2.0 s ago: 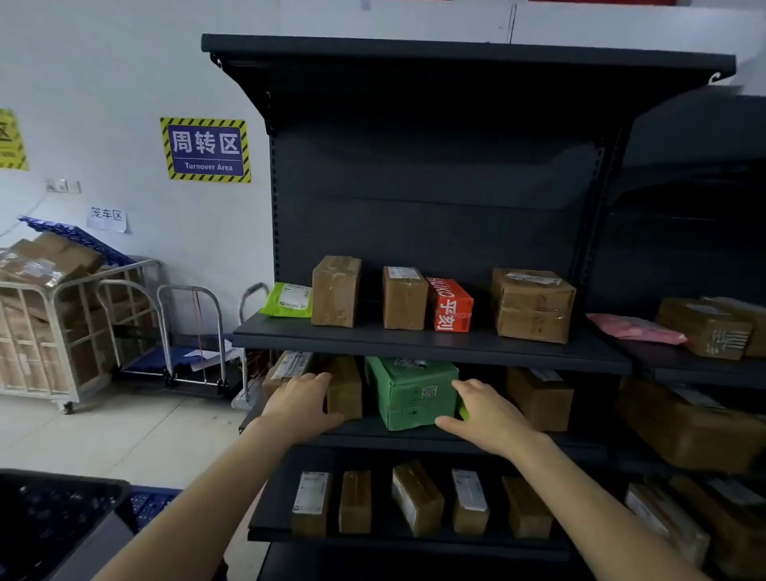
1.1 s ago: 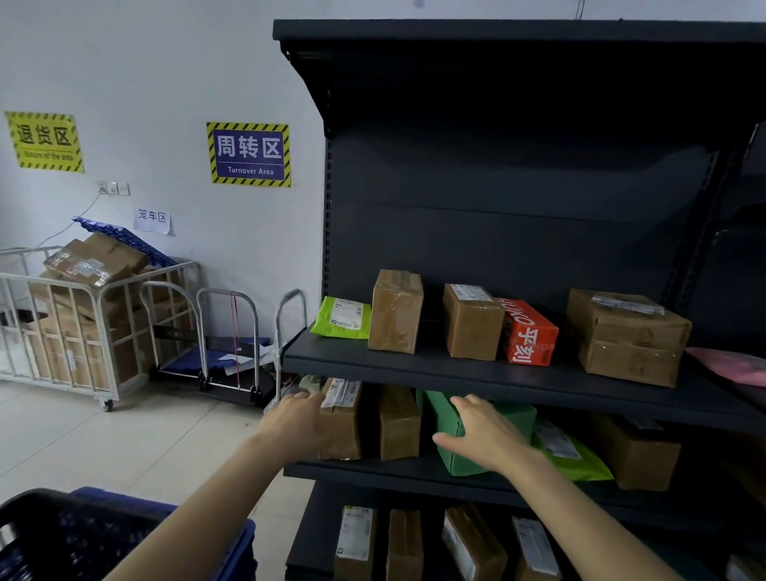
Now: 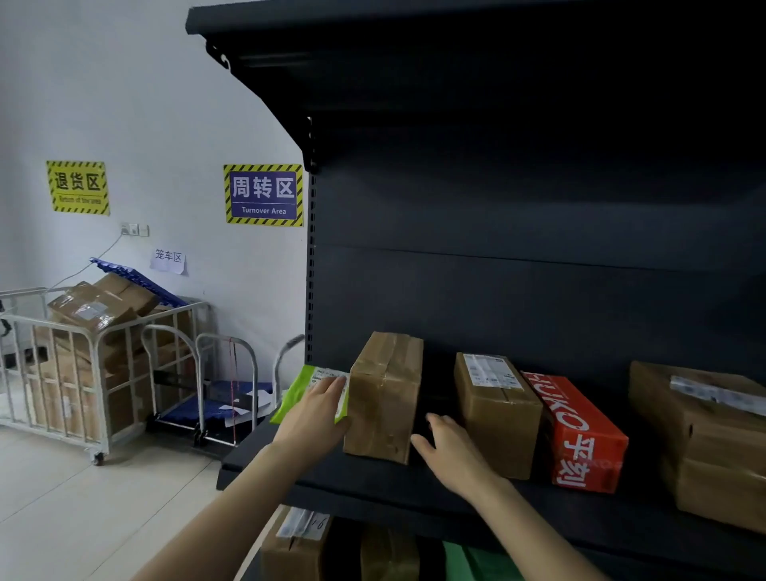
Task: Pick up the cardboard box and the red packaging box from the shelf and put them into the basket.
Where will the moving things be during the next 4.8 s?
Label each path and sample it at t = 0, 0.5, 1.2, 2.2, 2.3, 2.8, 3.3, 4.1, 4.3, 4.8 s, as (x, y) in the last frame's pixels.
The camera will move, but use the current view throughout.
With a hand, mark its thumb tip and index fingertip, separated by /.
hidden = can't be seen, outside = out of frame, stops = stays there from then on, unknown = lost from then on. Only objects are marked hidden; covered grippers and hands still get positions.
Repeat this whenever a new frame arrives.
wide cardboard box with red-bordered sticker: (384, 397) (384, 391) (369, 395) (396, 403) (395, 404) (401, 405) (418, 395) (353, 379) (304, 369) (251, 376)
narrow cardboard box with white label: (498, 412) (498, 412) (498, 412) (498, 412) (498, 412) (491, 412) (502, 397) (489, 406) (482, 409) (482, 409)
lime green mailer bag: (305, 391) (305, 391) (305, 391) (305, 391) (305, 391) (305, 391) (305, 391) (305, 391) (305, 391) (320, 397)
left hand: (351, 410)/(346, 365) (359, 393)/(360, 365) (335, 370)/(340, 374) (365, 386)/(360, 395) (367, 384)/(359, 395) (380, 385)/(375, 397) (389, 411)/(397, 388) (325, 391)/(329, 376) (269, 384)/(279, 369) (216, 389)/(225, 381)
right hand: (411, 430)/(425, 406) (406, 384)/(406, 382) (401, 382)/(413, 390) (420, 394)/(426, 390) (420, 397)/(423, 395) (464, 389)/(528, 387) (468, 423)/(542, 398) (414, 380)/(431, 359) (378, 399)/(391, 384) (343, 405)/(346, 410)

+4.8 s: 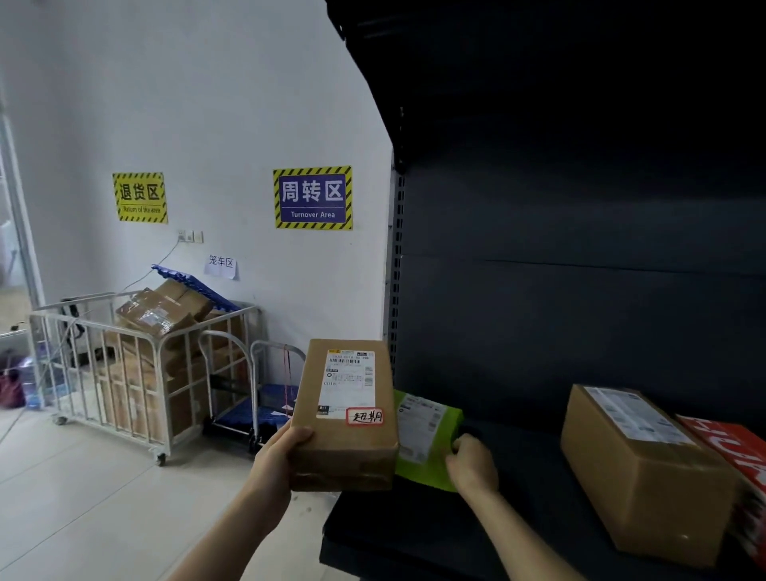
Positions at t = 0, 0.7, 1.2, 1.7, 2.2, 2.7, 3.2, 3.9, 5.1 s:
wide cardboard box with red-bordered sticker: (345, 413) (382, 414) (390, 403) (448, 394) (574, 393) (642, 427) (621, 467) (666, 495) (598, 524)
narrow cardboard box with white label: (644, 471) (644, 471) (644, 471) (652, 470) (710, 497) stops
lime green mailer bag: (424, 440) (487, 449) (487, 464) (480, 487) stops
red packaging box: (736, 467) (736, 467) (736, 467) (736, 467) (736, 467) (752, 499) outside outside (627, 447)
left hand: (309, 431)/(318, 420) (350, 431)/(355, 415) (355, 418)/(360, 401) (406, 411)/(419, 397) (535, 419)/(537, 393) (600, 458)/(600, 429) (581, 491)/(577, 469) (619, 549)/(592, 491) outside/(523, 526)
right hand: (449, 448)/(450, 453) (523, 465)/(522, 476) (503, 479)/(529, 438) (553, 473)/(596, 412) (739, 508)/outside outside outside outside outside

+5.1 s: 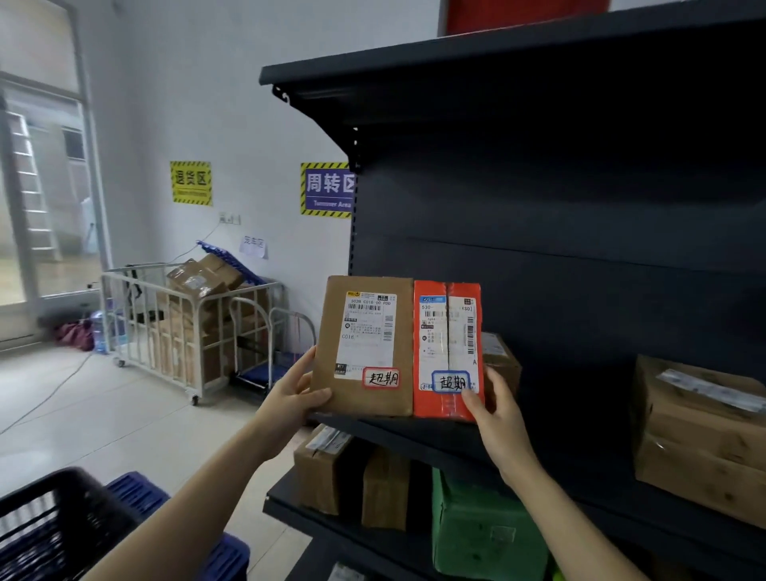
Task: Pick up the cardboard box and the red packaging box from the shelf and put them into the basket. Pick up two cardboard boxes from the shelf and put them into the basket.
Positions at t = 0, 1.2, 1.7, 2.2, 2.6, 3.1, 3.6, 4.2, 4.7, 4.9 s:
wide cardboard box with red-bordered sticker: (364, 346) outside outside outside outside outside outside outside stops
red packaging box: (448, 350) outside outside outside outside outside outside outside stops
left hand: (337, 394)/(333, 346) outside outside outside outside outside outside outside outside (74, 561)/(82, 508)
right hand: (461, 387)/(472, 363) outside outside outside outside outside outside outside (37, 562)/(94, 497) (126, 541)/(178, 488)

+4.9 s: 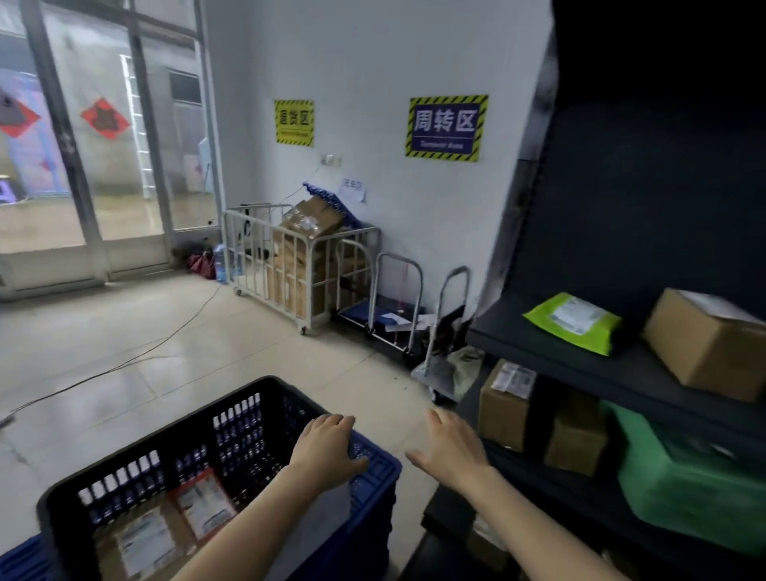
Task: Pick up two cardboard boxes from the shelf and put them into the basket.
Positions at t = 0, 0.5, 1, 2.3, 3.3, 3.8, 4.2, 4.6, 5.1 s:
left hand: (370, 453)/(354, 412) (612, 502)/(575, 446) outside outside outside outside outside outside outside
right hand: (404, 445)/(424, 408) (674, 512)/(701, 460) outside outside outside outside outside outside outside

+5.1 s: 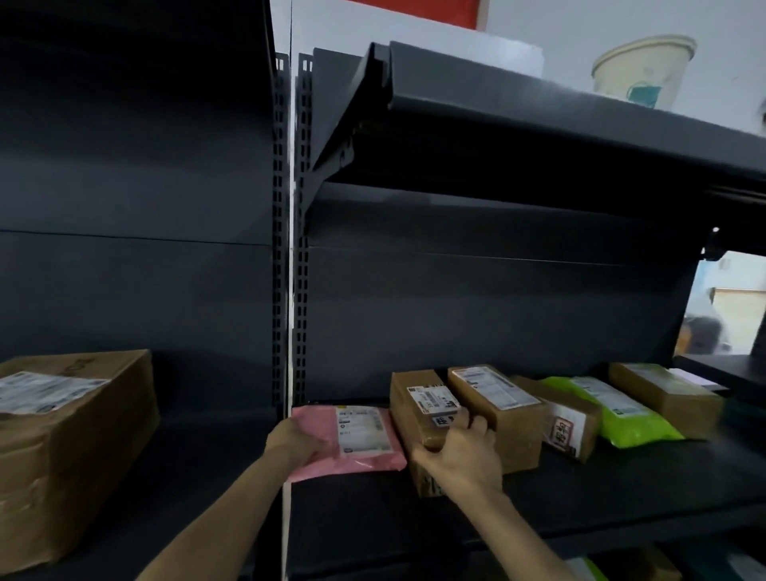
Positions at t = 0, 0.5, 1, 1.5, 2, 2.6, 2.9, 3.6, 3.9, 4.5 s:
pink mailer bag: (347, 441) (314, 411) (325, 435) (323, 453) stops
long cardboard box with blue-bordered sticker: (426, 422) (410, 392) (423, 405) (422, 395) (424, 402) (437, 417) (444, 410) (435, 411) (442, 412) (447, 375)
small cardboard box with long white label: (500, 413) (500, 413) (500, 413) (500, 413) (494, 415) (517, 401) (524, 403) (544, 438) stops
small flat cardboard box with red-bordered sticker: (565, 420) (565, 420) (565, 420) (565, 420) (565, 420) (565, 420) (565, 420) (550, 418) (550, 419) (583, 369)
left hand: (334, 454)/(313, 447) (271, 427)/(275, 422) (278, 445)/(279, 435) (425, 433)/(415, 428) (426, 424)/(410, 419) (447, 440)/(422, 438) (451, 436)/(434, 434) (436, 430)/(431, 431) (441, 429)/(435, 433) (448, 405)/(438, 400)
right hand: (412, 442)/(461, 402) (394, 442)/(451, 393) (407, 453)/(466, 403) (403, 456)/(467, 403) (502, 411)/(534, 382) (508, 449)/(549, 401) (510, 448)/(544, 401) (563, 406)/(575, 379) (568, 420)/(571, 391) (614, 392)/(625, 365)

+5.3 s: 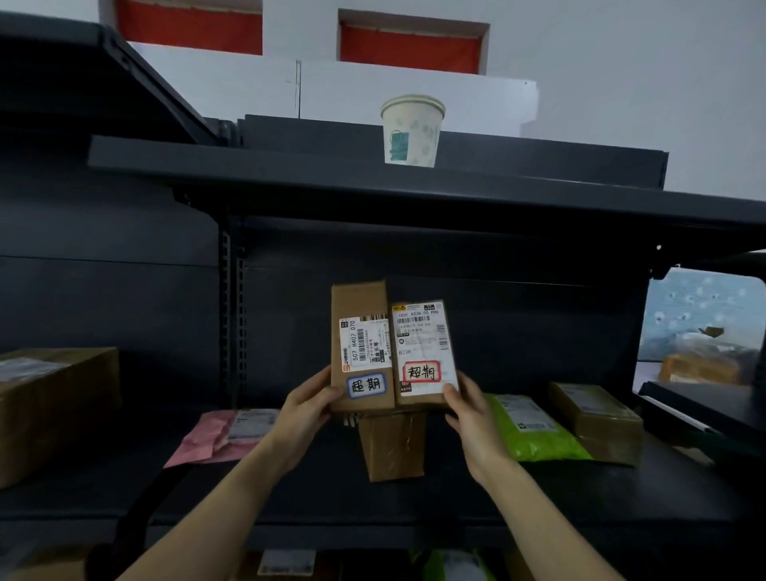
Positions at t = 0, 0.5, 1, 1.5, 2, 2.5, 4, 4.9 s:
long cardboard box with blue-bordered sticker: (363, 347) (358, 346) (314, 350) (127, 397) outside hidden hidden hidden
small flat cardboard box with red-bordered sticker: (424, 353) (420, 357) (381, 358) (227, 390) outside hidden hidden outside
left hand: (342, 387)/(346, 361) (341, 390)/(343, 358) (292, 398)/(299, 371) (90, 449)/(89, 428) outside unknown
right hand: (442, 384)/(445, 365) (437, 396)/(442, 370) (399, 396)/(408, 366) (246, 429)/(260, 395) outside outside unknown

